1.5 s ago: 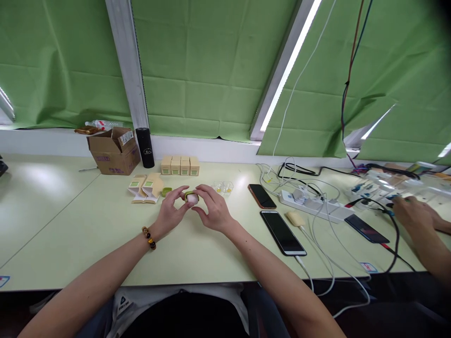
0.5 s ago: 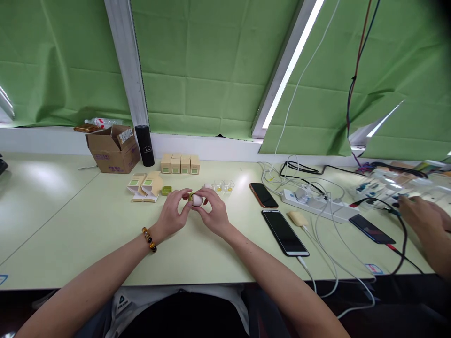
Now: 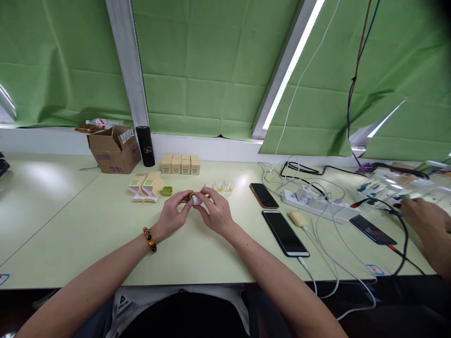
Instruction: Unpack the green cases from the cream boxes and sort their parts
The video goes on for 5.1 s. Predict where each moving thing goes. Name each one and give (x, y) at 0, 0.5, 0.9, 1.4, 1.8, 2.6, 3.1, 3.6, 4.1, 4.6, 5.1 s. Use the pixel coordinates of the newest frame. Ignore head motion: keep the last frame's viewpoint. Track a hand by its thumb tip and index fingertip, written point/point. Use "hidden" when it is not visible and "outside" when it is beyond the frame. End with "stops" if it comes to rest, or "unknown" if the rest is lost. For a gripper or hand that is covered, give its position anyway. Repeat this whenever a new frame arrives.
green plastic case: (193, 197) (191, 197) (190, 197) (190, 196) (190, 197) (191, 197) (185, 190) (179, 186) stops
pale pink rounded insert: (197, 199) (194, 198) (193, 198) (192, 198) (192, 199) (200, 197) (218, 185) (204, 182) (198, 186) stops
left hand: (192, 201)/(194, 192) (188, 198)/(194, 191) (188, 198)/(193, 193) (187, 199)/(191, 193) (188, 200)/(194, 195) (195, 202)/(193, 192) (186, 192)/(184, 186) (180, 188)/(177, 182) stops
right hand: (197, 203)/(193, 194) (196, 202)/(190, 194) (194, 202)/(191, 193) (192, 203)/(189, 192) (194, 203)/(189, 193) (200, 198)/(197, 192) (225, 178)/(218, 185) (202, 185)/(205, 177) (199, 188)/(197, 184) stops

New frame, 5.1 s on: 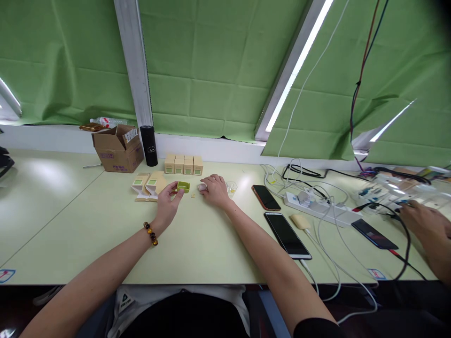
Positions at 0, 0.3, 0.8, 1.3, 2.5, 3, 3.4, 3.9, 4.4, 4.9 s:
green plastic case: (183, 187) (183, 187) (182, 186) (182, 187) (189, 191) (196, 200) (199, 196) stops
left hand: (184, 189)/(181, 182) (183, 188)/(181, 182) (183, 188)/(180, 181) (183, 188)/(181, 182) (188, 195)/(186, 181) (195, 199)/(194, 190) (192, 202)/(195, 190) (191, 196)/(192, 194) stops
right hand: (204, 191)/(200, 182) (194, 196)/(194, 194) (199, 188)/(195, 185) (210, 192)/(206, 182) (200, 201)/(197, 179) (196, 209)/(194, 191) (205, 193)/(198, 190) (194, 205)/(196, 188) stops

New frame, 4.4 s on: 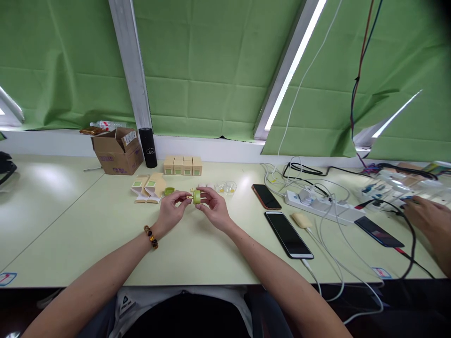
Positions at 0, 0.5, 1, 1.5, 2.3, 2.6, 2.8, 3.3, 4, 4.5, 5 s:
green plastic case: (196, 196) (196, 197) (196, 196) (192, 198) (193, 205) (194, 205) (194, 203) (194, 201) (190, 196) (176, 186) (174, 184)
small yellow ring: hidden hidden hidden hidden hidden hidden hidden (195, 201) (195, 200) (196, 189) (194, 189)
left hand: (191, 198)/(191, 196) (191, 199)/(191, 198) (191, 198)/(189, 186) (195, 205)/(195, 189) (194, 207)/(199, 198) (194, 206)/(198, 197) (194, 205)/(197, 196) (195, 204)/(196, 195) (192, 200)/(190, 190) (181, 189)/(175, 179) (178, 186)/(173, 180)
right hand: (195, 204)/(196, 190) (194, 206)/(195, 191) (195, 204)/(195, 188) (201, 202)/(199, 190) (201, 201)/(195, 203) (201, 201)/(195, 205) (201, 202)/(195, 205) (199, 203)/(195, 207) (199, 204)/(195, 207) (204, 186)/(201, 189) (192, 185)/(189, 187)

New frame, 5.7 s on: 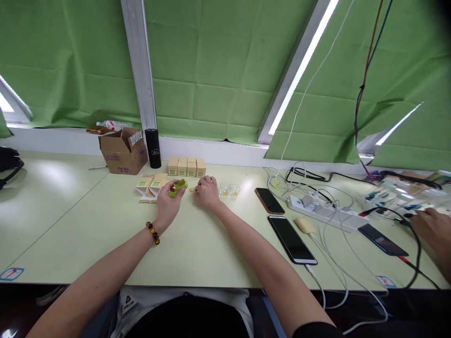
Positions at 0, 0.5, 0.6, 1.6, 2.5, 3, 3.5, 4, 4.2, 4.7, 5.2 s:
left hand: (183, 188)/(179, 182) (183, 187)/(179, 182) (183, 187)/(179, 181) (178, 181)/(182, 190) (186, 190)/(184, 192) (184, 193)/(184, 192) (172, 196)/(178, 185) (172, 189)/(177, 181) (172, 190)/(178, 180) (183, 196)/(186, 194) (185, 210)/(188, 212)
right hand: (198, 192)/(196, 192) (198, 191)/(195, 190) (196, 191)/(194, 189) (190, 224)/(189, 224) (189, 224)/(189, 223) (190, 224)/(189, 223) (190, 224)/(188, 223) (189, 224)/(188, 222) (189, 224)/(188, 222) (191, 223)/(188, 221) (217, 178)/(211, 175)

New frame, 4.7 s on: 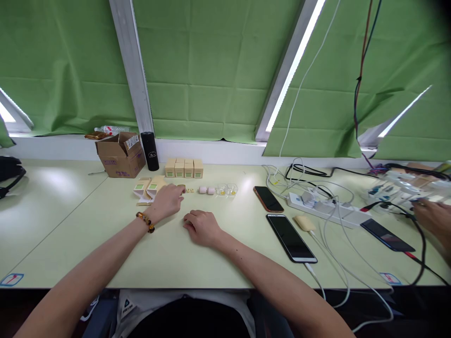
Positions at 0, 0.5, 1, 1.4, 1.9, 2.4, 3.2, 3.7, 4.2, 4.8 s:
small cream box: (199, 169) (199, 169) (199, 169) (198, 169) (199, 165) (192, 209) (192, 207) (192, 205) stops
left hand: (180, 198)/(183, 195) (182, 211)/(186, 214) (182, 212)/(186, 214) (182, 213)/(186, 214) (181, 213)/(186, 214) (179, 207)/(184, 207) (177, 209)/(184, 199) (193, 216)/(188, 203) (186, 209)/(191, 205) (188, 212)/(193, 207)
right hand: (188, 225)/(186, 223) (213, 179)/(208, 176) (205, 174)/(201, 164) (204, 176)/(201, 169) (203, 170)/(202, 164) (195, 212)/(194, 194) (206, 208)/(203, 198) (198, 214)/(197, 199) (201, 211)/(200, 196) (200, 214)/(201, 194)

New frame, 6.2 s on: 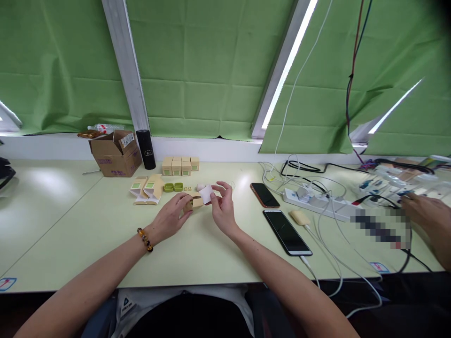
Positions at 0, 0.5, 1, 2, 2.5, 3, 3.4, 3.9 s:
small cream box: (195, 201) (195, 199) (188, 197) (186, 195) (182, 190) (182, 189) (180, 188) (193, 198)
green case in clear wrapper: hidden (192, 199) (190, 196) (205, 195) (202, 212) (199, 211) (199, 211) (200, 216)
left hand: (190, 210)/(195, 198) (190, 210)/(193, 189) (186, 205)/(186, 184) (180, 201)/(190, 186) (177, 199)/(178, 182) (175, 190)/(178, 181) (173, 188)/(180, 185) (181, 195)/(186, 185)
right hand: (212, 193)/(216, 184) (217, 196)/(208, 188) (207, 210)/(197, 208) (209, 191)/(212, 196) (203, 202)/(207, 205) (203, 202)/(203, 206) (200, 204)/(197, 203) (199, 201)/(195, 197)

